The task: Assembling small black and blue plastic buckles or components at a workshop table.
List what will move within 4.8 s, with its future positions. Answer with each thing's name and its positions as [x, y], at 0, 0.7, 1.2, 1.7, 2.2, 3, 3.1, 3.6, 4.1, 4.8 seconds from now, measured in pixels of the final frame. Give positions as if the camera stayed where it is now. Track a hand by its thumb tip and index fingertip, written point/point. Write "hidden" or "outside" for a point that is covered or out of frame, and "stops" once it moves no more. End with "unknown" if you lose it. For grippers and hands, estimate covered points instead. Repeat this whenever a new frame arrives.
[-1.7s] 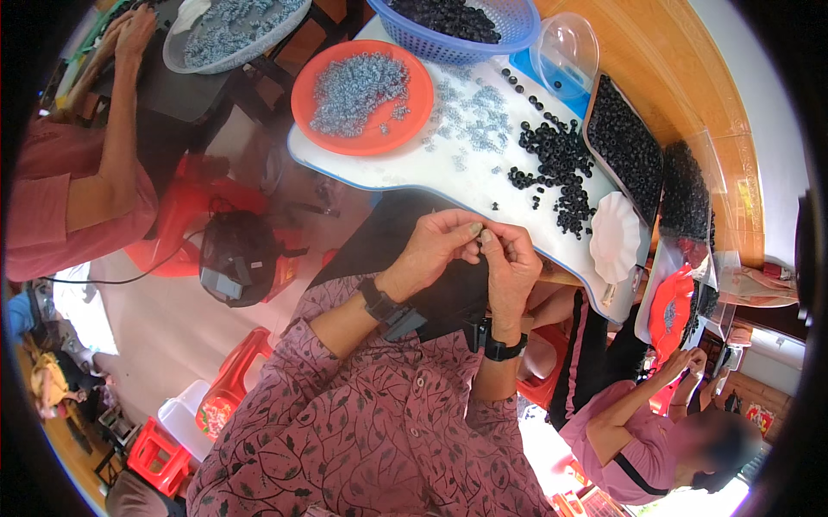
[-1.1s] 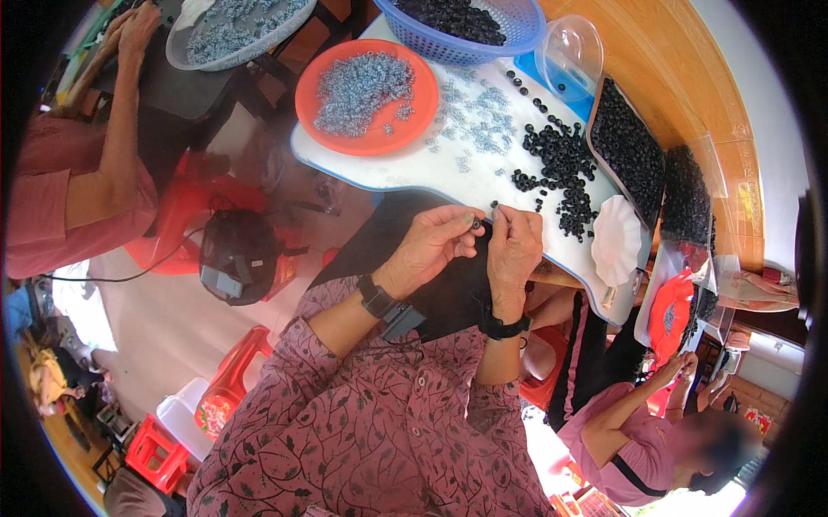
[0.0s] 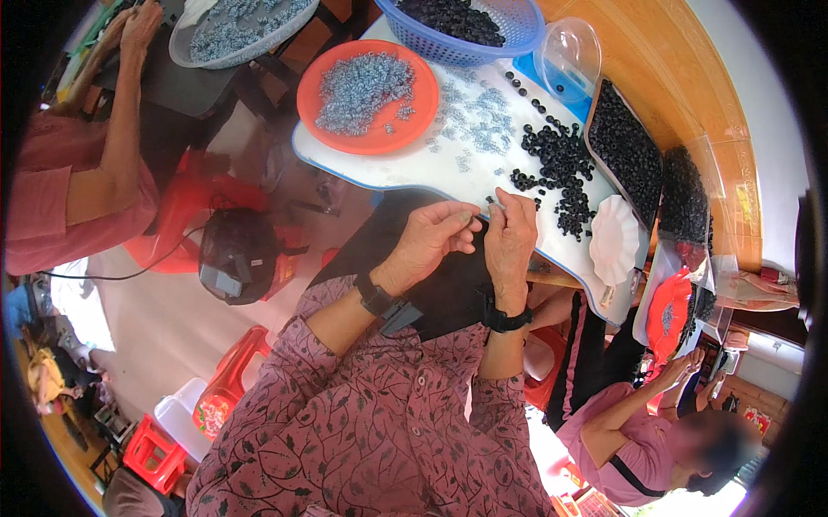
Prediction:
round black plastic cap: [471, 218] [477, 217] [486, 227] [488, 230] [488, 232] [479, 225] [477, 223] [472, 218] hidden hidden
small black plastic plug: [490, 199] [497, 215] [499, 231] [495, 233] [492, 234] hidden hidden hidden hidden hidden
left hand: [465, 214]/[478, 210] [464, 214]/[479, 207] [473, 224]/[489, 213] [476, 227]/[490, 219] [476, 232]/[490, 221] [477, 239]/[485, 231] [473, 234]/[484, 226] [464, 213]/[477, 210] [487, 21]/[494, 36] [497, 178]/[492, 170]
right hand: [497, 208]/[502, 190] [499, 222]/[503, 207] [498, 237]/[504, 229] [491, 241]/[499, 232] [489, 240]/[497, 233] [481, 249]/[485, 241] [481, 248]/[486, 236] [491, 241]/[496, 229] stops

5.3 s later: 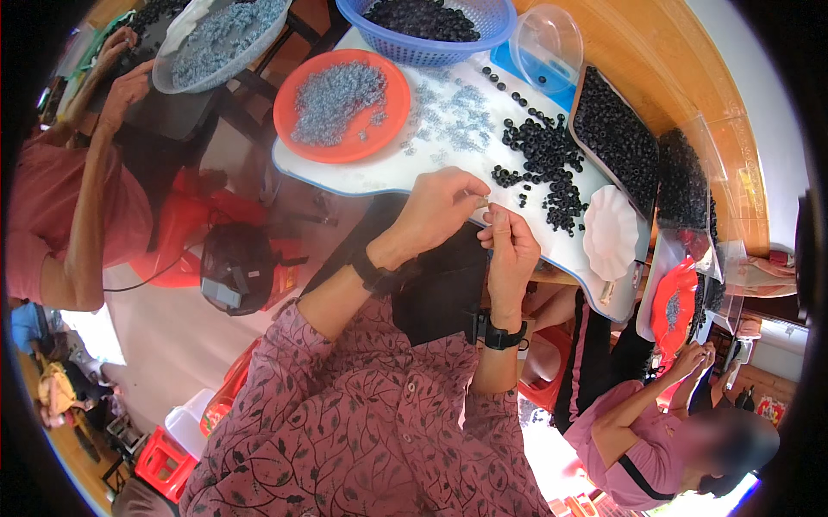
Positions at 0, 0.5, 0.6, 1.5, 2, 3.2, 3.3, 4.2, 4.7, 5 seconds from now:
small translucent blue insert: [488, 207] [480, 214] [481, 215] [489, 213] [482, 226] [481, 225] [482, 224] [493, 215] [511, 213] [513, 215]
left hand: [478, 200]/[480, 191] [472, 213]/[480, 203] [475, 214]/[480, 204] [466, 200]/[464, 191] [473, 226]/[479, 218] [477, 223]/[479, 225] [477, 222]/[477, 227] [467, 208]/[467, 198] [503, 194]/[501, 181] [492, 198]/[496, 188]
right hand: [500, 212]/[491, 207] [491, 213]/[478, 220] [490, 215]/[477, 220] [495, 214]/[489, 214] [486, 228]/[475, 230] [486, 232]/[489, 232] [486, 230]/[489, 229] [497, 221]/[502, 218] [512, 218]/[515, 213] [514, 219]/[516, 215]

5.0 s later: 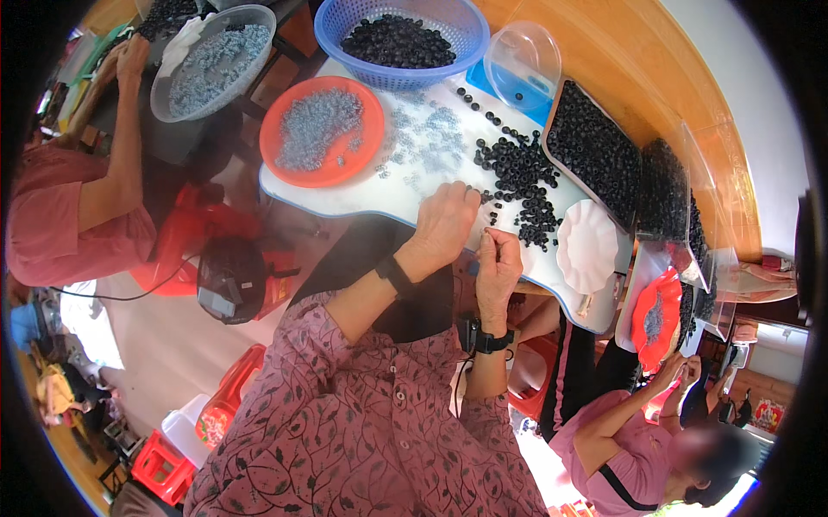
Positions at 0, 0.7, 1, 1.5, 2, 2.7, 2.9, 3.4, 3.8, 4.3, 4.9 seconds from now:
small translucent blue insert: [486, 231] [482, 239] [479, 242] [464, 247] hidden hidden hidden hidden hidden hidden hidden
round black plastic cap: hidden [464, 231] [461, 231] [459, 243] [445, 263] [439, 249] [436, 250] [430, 243] [433, 239] [464, 238] [467, 239]
small black plastic plug: hidden hidden hidden hidden hidden [473, 214] [475, 216] [475, 218] [476, 219] [491, 241] [478, 241]
left hand: [465, 216]/[468, 207] [453, 231]/[468, 221] [448, 231]/[464, 218] [449, 242]/[463, 233] [439, 260]/[451, 253] [428, 245]/[441, 240] [425, 244]/[440, 239] [418, 238]/[433, 231] [424, 235]/[438, 228] [451, 231]/[469, 225] [456, 233]/[472, 224]
right hand: [487, 236]/[489, 232] [484, 243]/[485, 241] [476, 248]/[481, 245] [467, 253]/[471, 250] [451, 265]/[454, 261] [480, 217]/[482, 212] [478, 221]/[482, 216] [475, 218]/[477, 213] [479, 222]/[480, 212] [494, 247]/[496, 234] [474, 250]/[482, 241]

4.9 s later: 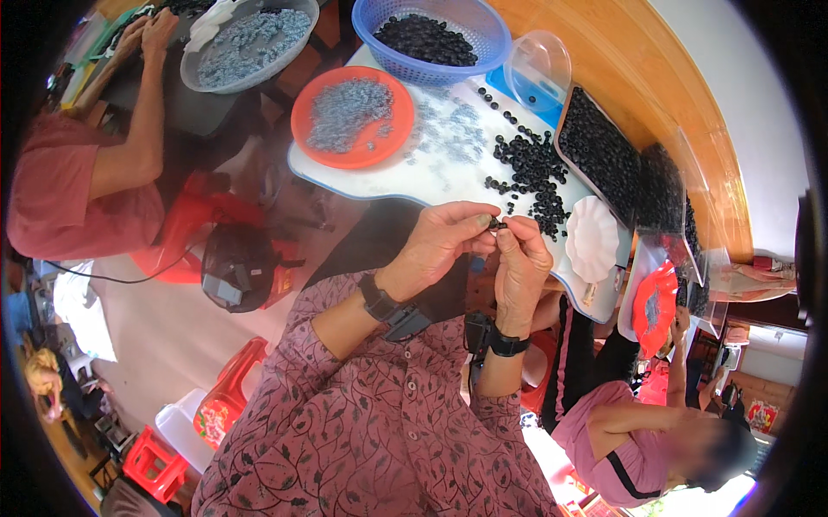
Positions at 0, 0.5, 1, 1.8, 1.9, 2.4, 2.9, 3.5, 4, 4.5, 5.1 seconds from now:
round black plastic cap: [493, 222] [495, 224] [488, 225] [471, 223] [471, 223] [461, 218] hidden hidden hidden hidden hidden
left hand: [483, 216]/[496, 208] [484, 221]/[497, 212] [480, 221]/[490, 213] [460, 219]/[477, 210] [459, 219]/[477, 210] [455, 214]/[469, 209] [455, 93]/[468, 108] [432, 154]/[433, 154] [428, 184]/[429, 182] [426, 186]/[427, 184] [436, 193]/[436, 189]
right hand: [498, 233]/[505, 224] [498, 231]/[504, 221] [490, 233]/[496, 225] [491, 240]/[496, 228] [490, 240]/[493, 227] [484, 234]/[486, 224] [480, 237]/[480, 228] [463, 217]/[469, 211] [448, 196]/[457, 192] [447, 194]/[456, 187] [454, 200]/[457, 196]

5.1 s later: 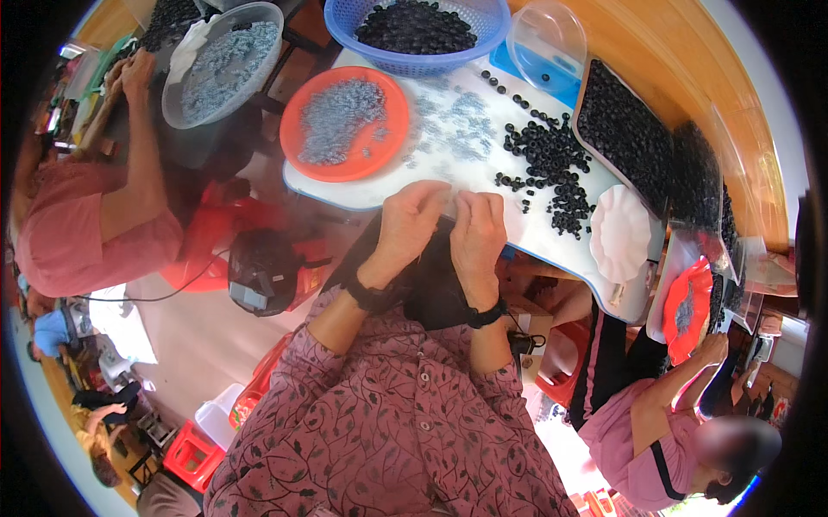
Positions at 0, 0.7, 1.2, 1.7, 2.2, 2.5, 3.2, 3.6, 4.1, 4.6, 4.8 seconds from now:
small translucent blue insert: [454, 193] [516, 227] [514, 229] [499, 228] [487, 235] hidden hidden hidden hidden hidden hidden
round black plastic cap: hidden hidden [504, 213] [490, 224] [486, 230] [483, 235] [483, 233] [480, 226] [486, 228] stops
small black plastic plug: hidden hidden hidden hidden hidden hidden hidden [511, 211] [492, 229] [489, 234] [485, 234]
left hand: [443, 195]/[445, 190] [505, 189]/[511, 174] [496, 213]/[507, 199] [477, 218]/[491, 214] [477, 224]/[487, 221] [475, 230]/[486, 227] [475, 225]/[488, 224] [470, 219]/[485, 218] [474, 221]/[488, 220] stops
right hand: [464, 201]/[467, 196] [520, 235]/[522, 228] [519, 232]/[521, 228] [501, 236]/[504, 233] [492, 240]/[497, 236] [486, 241]/[490, 239] [529, 205]/[536, 201] [512, 216]/[519, 213] [493, 236]/[500, 229] [489, 240]/[496, 235] [484, 240]/[490, 234]

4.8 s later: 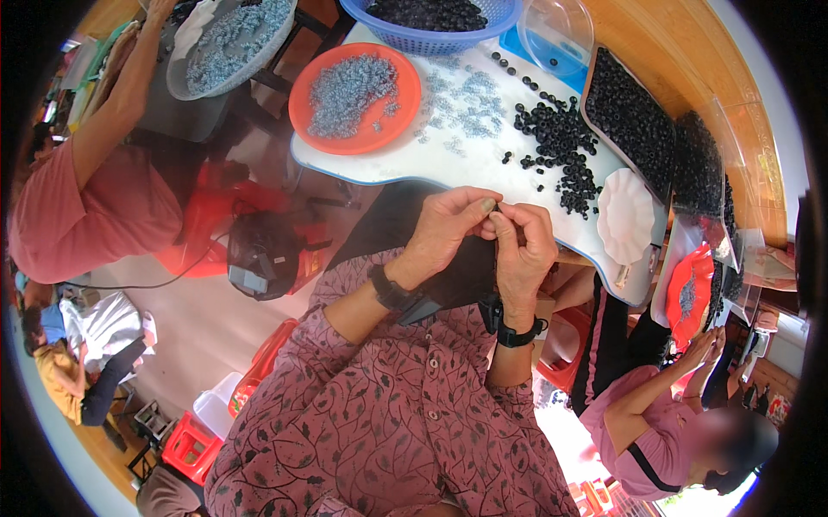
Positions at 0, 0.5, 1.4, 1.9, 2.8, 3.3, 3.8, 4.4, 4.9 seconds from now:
round black plastic cap: [497, 207] [499, 206] [495, 206] [496, 207] [487, 207] [482, 207] [478, 203] [511, 211] [521, 220]
small black plastic plug: [498, 209] [502, 208] [500, 208] [500, 208] hidden hidden hidden hidden [527, 222]
left hand: [486, 202]/[500, 196] [488, 200]/[501, 195] [483, 198]/[497, 194] [485, 200]/[497, 197] [489, 216]/[494, 207] [470, 199]/[490, 197] [467, 193]/[486, 195] [499, 210]/[510, 203] [509, 227]/[524, 205]
right hand: [497, 214]/[503, 209] [500, 216]/[507, 205] [505, 213]/[508, 205] [503, 214]/[507, 206] [494, 224]/[497, 216] [501, 227]/[503, 214] [501, 225]/[501, 214] [505, 222]/[513, 210] [528, 230]/[532, 215]

